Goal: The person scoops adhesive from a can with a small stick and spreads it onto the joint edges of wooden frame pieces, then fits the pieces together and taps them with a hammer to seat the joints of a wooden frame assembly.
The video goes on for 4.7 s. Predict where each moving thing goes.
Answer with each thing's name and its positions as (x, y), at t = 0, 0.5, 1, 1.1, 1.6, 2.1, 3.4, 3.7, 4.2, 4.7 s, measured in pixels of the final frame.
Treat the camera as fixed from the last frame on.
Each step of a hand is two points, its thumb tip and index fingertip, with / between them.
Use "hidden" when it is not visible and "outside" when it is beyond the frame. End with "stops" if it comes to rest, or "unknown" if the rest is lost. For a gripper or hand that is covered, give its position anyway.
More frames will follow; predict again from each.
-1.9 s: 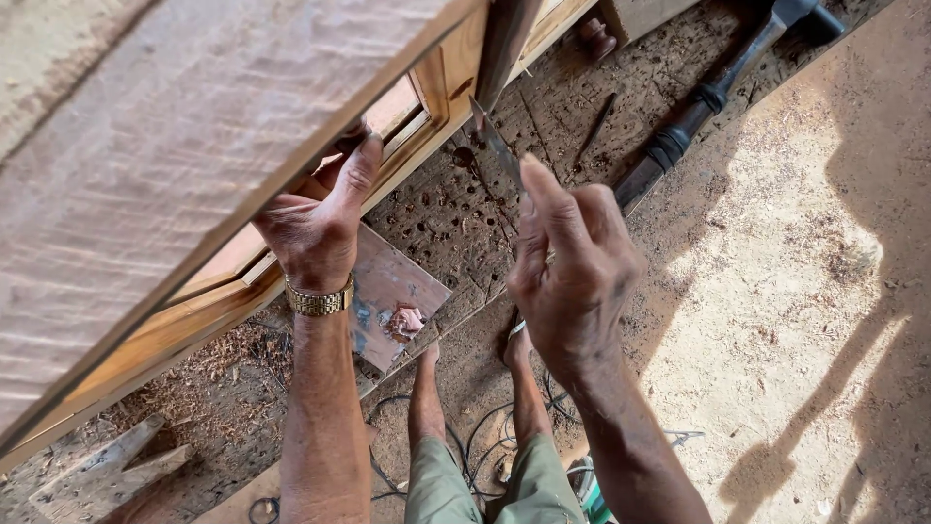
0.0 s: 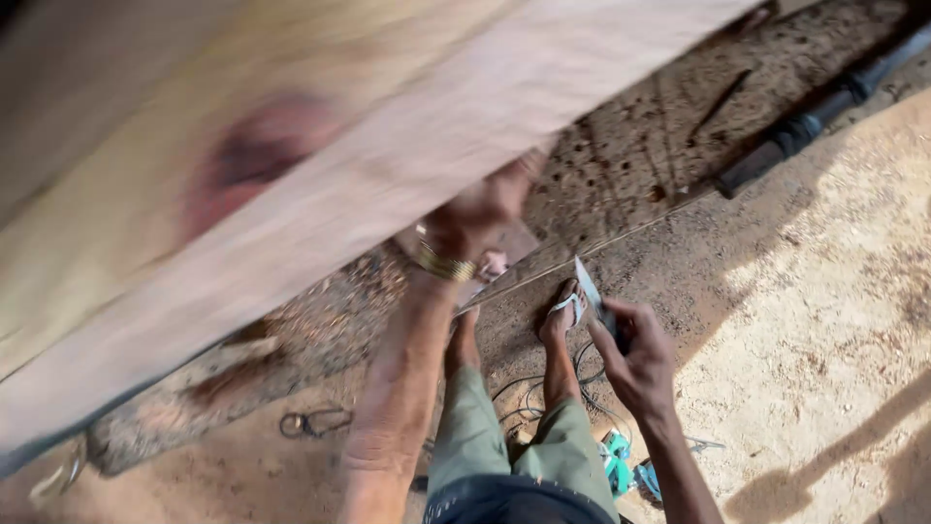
flat metal scraper blade: (596, 301) (494, 278) (342, 276) (341, 252) stops
small dark wooden knob: hidden (264, 436) (336, 368) (396, 329) (657, 183) (820, 150) hidden outside (782, 218) (811, 195)
wooden cabinet door frame: (467, 107) (467, 107) (467, 107) (467, 107) (467, 107) (467, 107) (443, 8) (421, 57) (452, 129) (373, 121)
left hand: (522, 166)/(508, 145) (283, 452)/(263, 427) (342, 396)/(344, 359) (394, 366)/(401, 329) (627, 208)/(633, 176) (680, 45)/(646, 6) (590, 31)/(590, 1) (616, 83)/(628, 48) (629, 183)/(651, 148) (542, 205)/(556, 183)
right hand: (596, 320)/(610, 303) (448, 328)/(449, 318) (411, 321)/(400, 302) (440, 326)/(432, 304) (650, 243)/(736, 222) (788, 189)/(804, 172) outside outside (755, 240)/(797, 221) (775, 224)/(817, 210)

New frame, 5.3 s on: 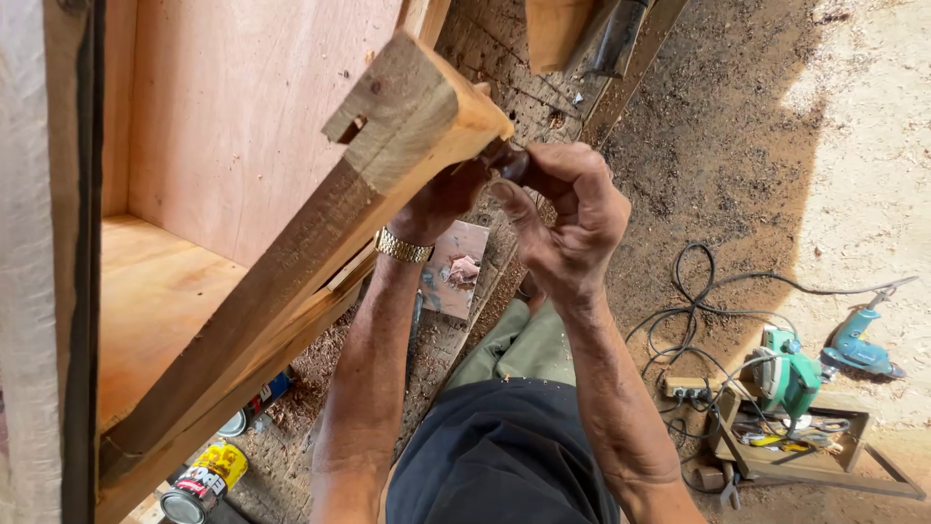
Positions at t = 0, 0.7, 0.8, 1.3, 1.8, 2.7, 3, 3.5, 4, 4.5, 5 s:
small dark wooden knob: (508, 159) (525, 147) (528, 147) (518, 157) (516, 176) hidden hidden hidden hidden hidden hidden
wooden cabinet door frame: (305, 284) (338, 253) (337, 251) (325, 261) (347, 281) (350, 287) (354, 279) (375, 273) (364, 267) (363, 254) (454, 212)
left hand: (500, 180)/(502, 163) (513, 156)/(514, 140) (516, 153)/(518, 137) (494, 121)/(483, 86) (499, 173)/(484, 127) (508, 189)/(485, 140) (506, 195)/(473, 125) (504, 217)/(468, 124) (498, 237)/(452, 103) (503, 213)/(450, 97) (527, 205)/(464, 132)
right hand: (501, 196)/(536, 161) (512, 178)/(552, 147) (513, 178)/(552, 147) (490, 175)/(532, 158) (487, 187)/(530, 173) (629, 136)/(510, 131) (625, 138)/(511, 126) (564, 163)/(525, 136) (559, 143)/(532, 121) (642, 108)/(530, 107) (646, 140)/(568, 136)

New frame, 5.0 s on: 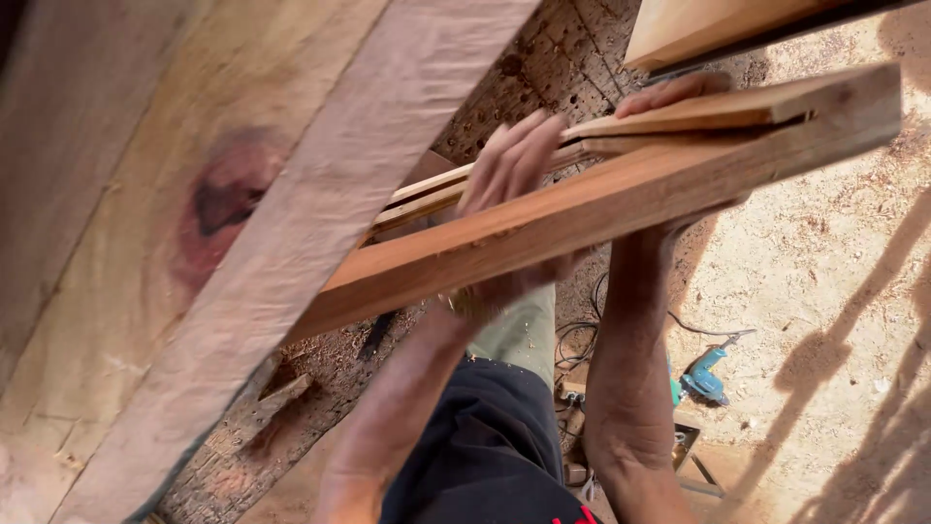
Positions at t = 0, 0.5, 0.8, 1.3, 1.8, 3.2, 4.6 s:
wooden cabinet door frame: (553, 204) (535, 176) (508, 185) (515, 193) (557, 225) (468, 306) (381, 457)
left hand: (619, 210)/(574, 121) (546, 154)/(549, 125) (539, 166)/(548, 125) (587, 233)/(566, 141) (570, 225)/(538, 179) (539, 307)/(502, 263) (371, 333)/(370, 335)
right hand: (690, 165)/(616, 146) (692, 211)/(642, 190) (712, 203)/(667, 178) (718, 108)/(676, 82) (761, 85)/(720, 36) (701, 102)/(638, 96) (665, 103)/(680, 86)

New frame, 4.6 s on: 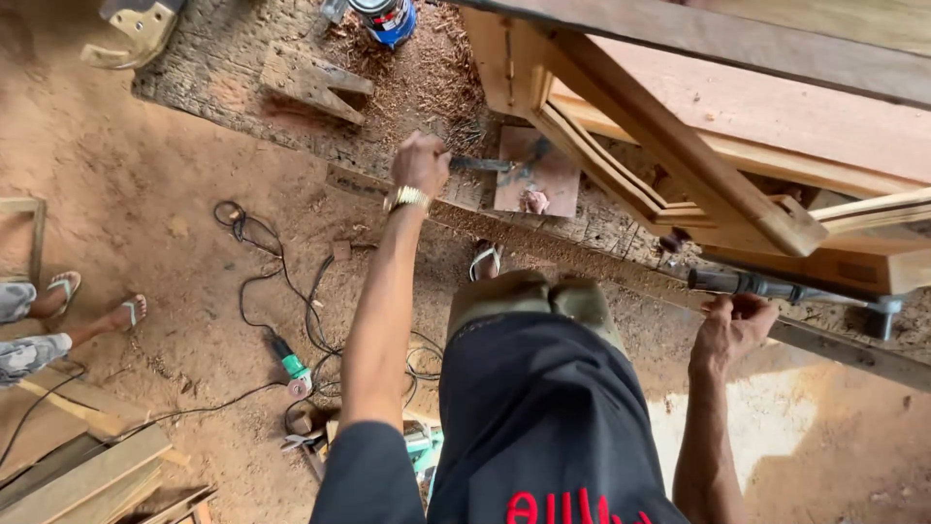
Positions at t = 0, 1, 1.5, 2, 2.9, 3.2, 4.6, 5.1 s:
wooden cabinet door frame: (647, 160) (647, 160) (647, 160) (647, 160) (655, 158) (650, 186) (522, 250) (519, 238)
small metal nail: hidden hidden hidden hidden (701, 298) (694, 314) (555, 310) hidden
left hand: (447, 156)/(444, 155) (512, 197)/(507, 194) (435, 118)/(431, 110) (515, 184)/(510, 187) (715, 308)/(709, 211) (712, 346)/(686, 238) (530, 318)/(539, 311) (542, 321)/(551, 308)
right hand: (726, 300)/(742, 302) (615, 305)/(627, 299) (619, 305)/(621, 297) (614, 302)/(630, 283) (722, 303)/(707, 298) (729, 305)/(711, 305) (571, 314)/(558, 311) (579, 309)/(566, 309)

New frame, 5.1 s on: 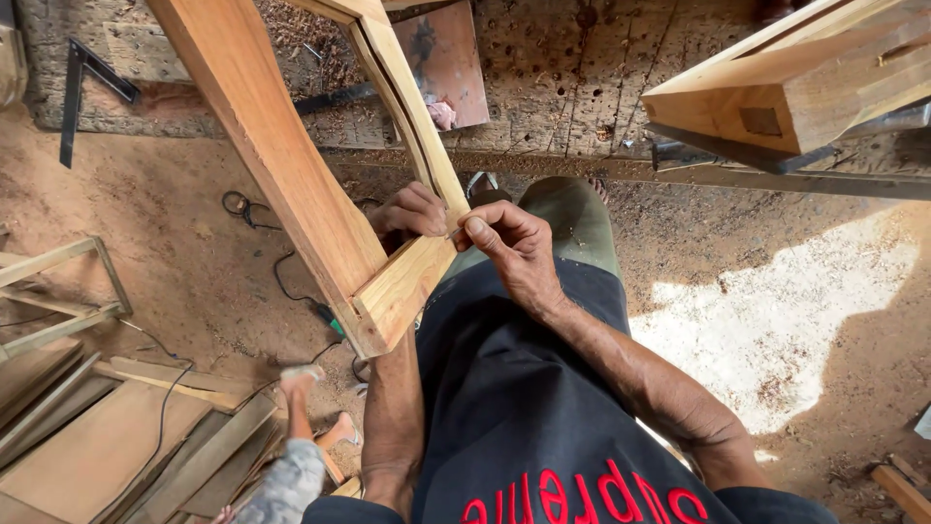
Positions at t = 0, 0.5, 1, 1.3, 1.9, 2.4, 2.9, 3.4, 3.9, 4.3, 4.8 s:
wooden cabinet door frame: (342, 167) (335, 163) (336, 158) (334, 150) (330, 160) (324, 161) (332, 147) (326, 145) (309, 119) (303, 114) (314, 120)
claw hammer with black handle: (815, 150) (815, 150) (815, 150) (815, 150) (815, 150) (802, 194) (617, 359) (538, 300) (543, 291) (569, 274) (575, 251)
left hand: (426, 254)/(435, 237) (427, 243)/(434, 235) (424, 247)/(432, 235) (445, 251)/(442, 231) (368, 240)/(436, 235) (383, 262)/(435, 215) (395, 222)/(432, 218) (403, 215)/(434, 204) (409, 241)/(435, 221) (425, 246)/(438, 231) (414, 244)/(419, 232)
right hand: (473, 228)/(464, 231) (474, 229)/(466, 232) (469, 232)/(462, 234) (465, 233)/(469, 233) (809, 138)/(831, 154) (837, 154)/(860, 158) (624, 338)/(628, 344) (523, 277)/(546, 276) (526, 271)/(550, 257) (542, 271)/(565, 261) (551, 259)/(573, 244)

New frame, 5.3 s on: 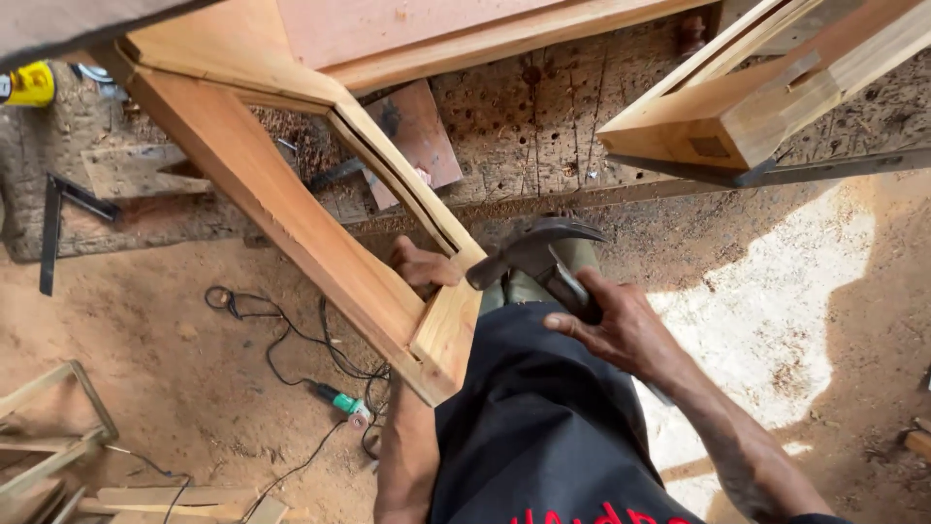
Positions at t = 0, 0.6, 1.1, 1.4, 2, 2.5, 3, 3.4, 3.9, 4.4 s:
small dark wooden knob: hidden hidden hidden hidden hidden (459, 222) (514, 197) (560, 142) (564, 15) outside
wooden cabinet door frame: (320, 211) (326, 200) (323, 202) (315, 202) (385, 126) (365, 113) (398, 90) (422, 57) outside outside
claw hammer with black handle: (585, 303) (630, 282) (576, 312) (575, 310) (631, 336) (591, 358) (559, 401) (619, 390) (788, 278) (772, 156)
left hand: (463, 283)/(458, 267) (471, 291)/(462, 275) (467, 296)/(467, 266) (465, 304)/(467, 266) (449, 185)/(467, 182) (446, 244)/(455, 168) (500, 220)/(514, 150) (556, 170)/(554, 99) (597, 30)/outside (545, 78)/(497, 41)
right hand: (550, 314)/(574, 282) (573, 296)/(594, 277) (552, 307)/(573, 273) (549, 313)/(571, 282) (625, 302)/(629, 313) (611, 332)/(599, 344) (577, 376)/(555, 381) (623, 370)/(607, 379) (740, 256)/(766, 255) (751, 132)/(780, 147)

